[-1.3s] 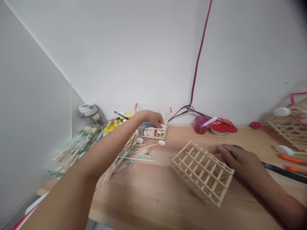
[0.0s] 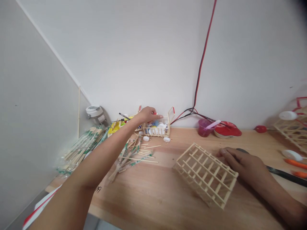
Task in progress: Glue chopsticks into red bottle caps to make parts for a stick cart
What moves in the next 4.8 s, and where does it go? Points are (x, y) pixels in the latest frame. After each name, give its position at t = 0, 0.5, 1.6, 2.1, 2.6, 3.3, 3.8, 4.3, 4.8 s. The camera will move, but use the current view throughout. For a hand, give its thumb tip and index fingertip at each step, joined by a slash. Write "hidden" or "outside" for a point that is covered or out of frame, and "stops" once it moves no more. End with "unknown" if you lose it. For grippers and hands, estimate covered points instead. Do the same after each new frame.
bunch of red bottle caps: (155, 114) (154, 116) (150, 130) (154, 158) (138, 147) stops
white bottle cap: hidden hidden (157, 120) (164, 143) (151, 131) hidden hidden hidden hidden
left hand: (162, 118)/(155, 119) (160, 121)/(154, 119) (155, 112)/(165, 119) (162, 141)/(172, 144) (139, 134)/(150, 136) (143, 135)/(149, 139) (140, 132)/(148, 139) (133, 130)/(148, 138) (138, 130)/(148, 137)
right hand: (222, 152)/(219, 156) (221, 152)/(218, 157) (230, 149)/(225, 145) (166, 154)/(163, 137) (151, 132)/(151, 131) (154, 125)/(157, 126) (149, 124)/(150, 126) (151, 125)/(153, 125) (153, 118)/(156, 121)

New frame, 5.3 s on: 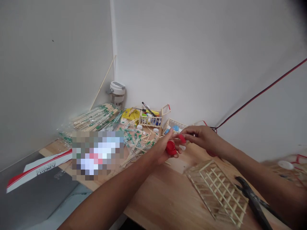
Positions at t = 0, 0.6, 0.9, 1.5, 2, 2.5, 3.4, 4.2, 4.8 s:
bunch of red bottle caps: (171, 148) (178, 153) (177, 156) (172, 189) (172, 179) (168, 179) (160, 179) stops
wooden chopstick: hidden hidden hidden hidden hidden hidden (174, 150) (252, 187) (247, 198)
left hand: (175, 127)/(184, 138) (191, 143)/(187, 148) (192, 163)/(191, 156) (173, 185)/(178, 182) (170, 188)/(177, 187) (173, 182)/(175, 179) (163, 161)/(162, 157) (243, 200)/(238, 196) (239, 215)/(237, 215)
right hand: (182, 135)/(181, 140) (230, 146)/(220, 143) unknown

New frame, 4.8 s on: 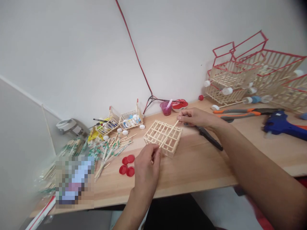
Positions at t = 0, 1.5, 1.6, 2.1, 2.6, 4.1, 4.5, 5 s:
wooden chopstick: (168, 134) (167, 140) (168, 140) stops
left hand: (159, 150)/(161, 150) (159, 154)/(161, 156) (159, 154)/(161, 157) (161, 154)/(162, 157) (161, 154)/(162, 157) (161, 155)/(163, 160) stops

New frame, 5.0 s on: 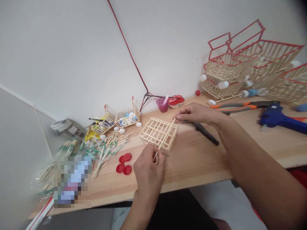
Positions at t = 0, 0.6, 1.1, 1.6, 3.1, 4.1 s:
wooden chopstick: (165, 139) (164, 139) (167, 139) (161, 140) (163, 216) outside
left hand: (157, 152)/(158, 157) (158, 153)/(158, 158) (159, 153)/(160, 159) (153, 155)/(153, 160) (148, 220)/(149, 218) outside
right hand: (176, 118)/(174, 122) (176, 119)/(175, 122) (177, 120)/(178, 122) (174, 117)/(175, 120) (154, 221)/(151, 214) (150, 226)/(154, 211)

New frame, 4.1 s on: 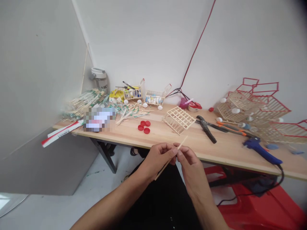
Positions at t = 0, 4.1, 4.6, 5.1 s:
wooden chopstick: (173, 157) (154, 137) (150, 139) (158, 137)
black cutting pliers: (205, 128) (205, 128) (207, 126) (225, 149)
left hand: (180, 150)/(178, 155) (155, 137)/(155, 142) (155, 136)/(154, 142) (161, 136)/(163, 140)
right hand: (177, 151)/(175, 149) (217, 131)/(219, 122) (205, 132)/(211, 129) (219, 151)/(213, 151)

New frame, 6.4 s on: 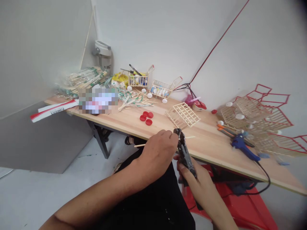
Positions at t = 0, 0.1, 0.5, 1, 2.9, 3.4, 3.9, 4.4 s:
wooden chopstick: (166, 141) (165, 141) (165, 141) (153, 124) (141, 95) (156, 92) (165, 97) (169, 93)
black cutting pliers: (186, 160) (186, 160) (185, 159) (180, 139) hidden hidden (206, 121) (204, 122)
left hand: (172, 144)/(173, 149) (171, 145)/(173, 149) (170, 142)/(174, 147) (166, 126)/(165, 129) (142, 95)/(142, 100) (164, 86)/(161, 92) (171, 92)/(167, 96) (172, 93)/(169, 94)
right hand: (180, 163)/(175, 158) (180, 163)/(175, 158) (179, 162)/(174, 159) (176, 142)/(175, 150) unknown

